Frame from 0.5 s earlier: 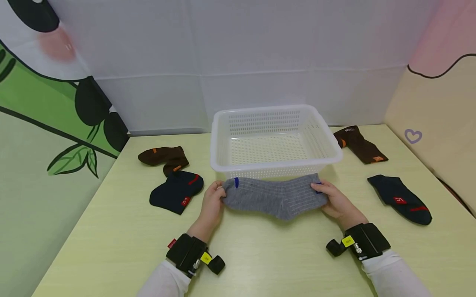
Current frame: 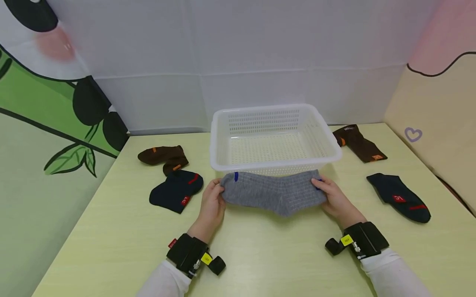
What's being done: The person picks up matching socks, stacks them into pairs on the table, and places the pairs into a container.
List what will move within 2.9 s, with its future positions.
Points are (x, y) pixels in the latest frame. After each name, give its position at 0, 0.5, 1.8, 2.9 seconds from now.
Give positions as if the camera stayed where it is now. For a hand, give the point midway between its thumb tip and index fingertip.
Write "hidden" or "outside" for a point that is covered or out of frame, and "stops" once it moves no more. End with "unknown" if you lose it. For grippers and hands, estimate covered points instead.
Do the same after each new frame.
pair of gray socks: (274, 193) (272, 189) (266, 146) (269, 156)
left hand: (218, 185) (214, 177) (221, 145) (237, 157)
right hand: (301, 178) (305, 173) (294, 131) (285, 145)

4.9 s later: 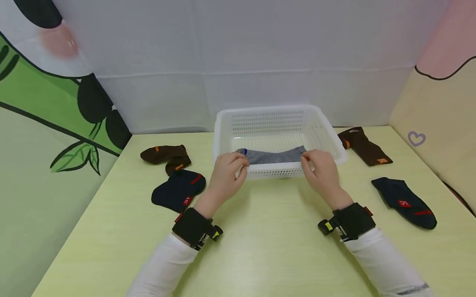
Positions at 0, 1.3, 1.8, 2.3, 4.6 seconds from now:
left hand: (240, 165) (229, 181) stops
right hand: (295, 157) (308, 169) (299, 180) (298, 180) unknown

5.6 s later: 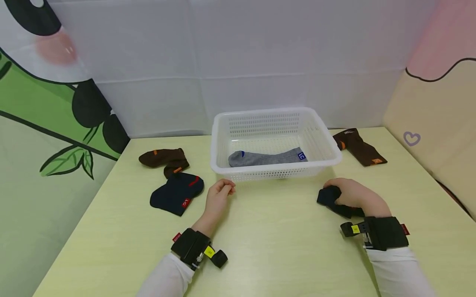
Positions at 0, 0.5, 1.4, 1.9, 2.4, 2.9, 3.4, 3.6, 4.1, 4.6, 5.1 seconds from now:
navy sock with red marks: (338, 206) (328, 208) (309, 209) (301, 209) (295, 206) (297, 206) (300, 205) (300, 204) (288, 207) (279, 207) (275, 214)
left hand: (226, 185) (226, 184) (226, 186) (227, 186) (227, 185) (227, 185) (227, 185) (227, 186) (235, 189) (254, 201) (257, 202)
right hand: (321, 194) (312, 197) (293, 200) (287, 201) (279, 201) (279, 199) (290, 189) (294, 194) (282, 198) (272, 192) (261, 196)

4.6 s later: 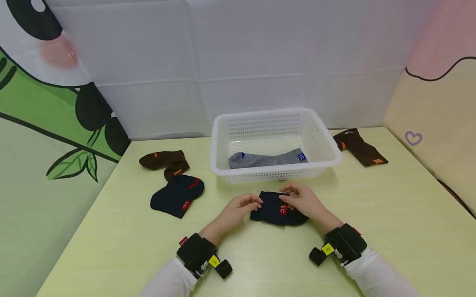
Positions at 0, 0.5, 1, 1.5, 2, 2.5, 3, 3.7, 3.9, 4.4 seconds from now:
navy sock with red marks: (278, 209) (274, 215) (272, 214) (277, 210) (275, 197) (277, 201) stops
left hand: (253, 202) (256, 203) (255, 204) (253, 202) (245, 193) (238, 190) (238, 194) (238, 196) (240, 197) (244, 199)
right hand: (272, 194) (261, 197) (263, 202) (284, 204) (288, 188) (294, 188) (299, 186) (295, 195) (295, 194) (299, 192)

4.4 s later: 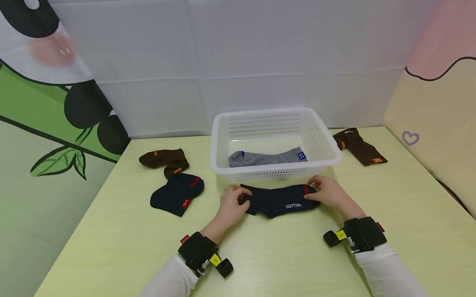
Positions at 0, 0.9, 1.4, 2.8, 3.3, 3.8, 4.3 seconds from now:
navy sock with red marks: (277, 200) (269, 207) (257, 207) (267, 205) (269, 203) stops
left hand: (244, 198) (254, 196) (254, 195) (247, 197) (241, 192) (235, 185) (236, 186)
right hand: (298, 191) (274, 202) (257, 201) (271, 190) (281, 184) (287, 182) (292, 181)

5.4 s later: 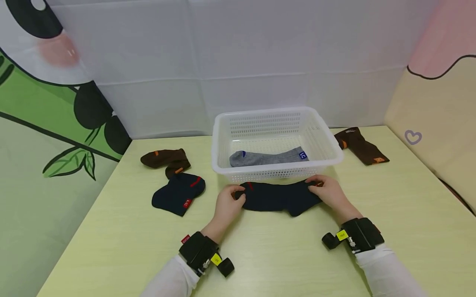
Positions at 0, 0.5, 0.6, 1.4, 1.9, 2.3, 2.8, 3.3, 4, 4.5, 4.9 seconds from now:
navy sock with red marks: (178, 193) (178, 193) (178, 193) (178, 193) (178, 193) (178, 193) (184, 190) (187, 191) (205, 205) (210, 210) (222, 218)
left hand: (239, 192) (237, 193) (238, 193) (237, 192) (229, 189) (209, 182) (178, 187) (182, 192) (202, 207) (206, 213) (215, 225)

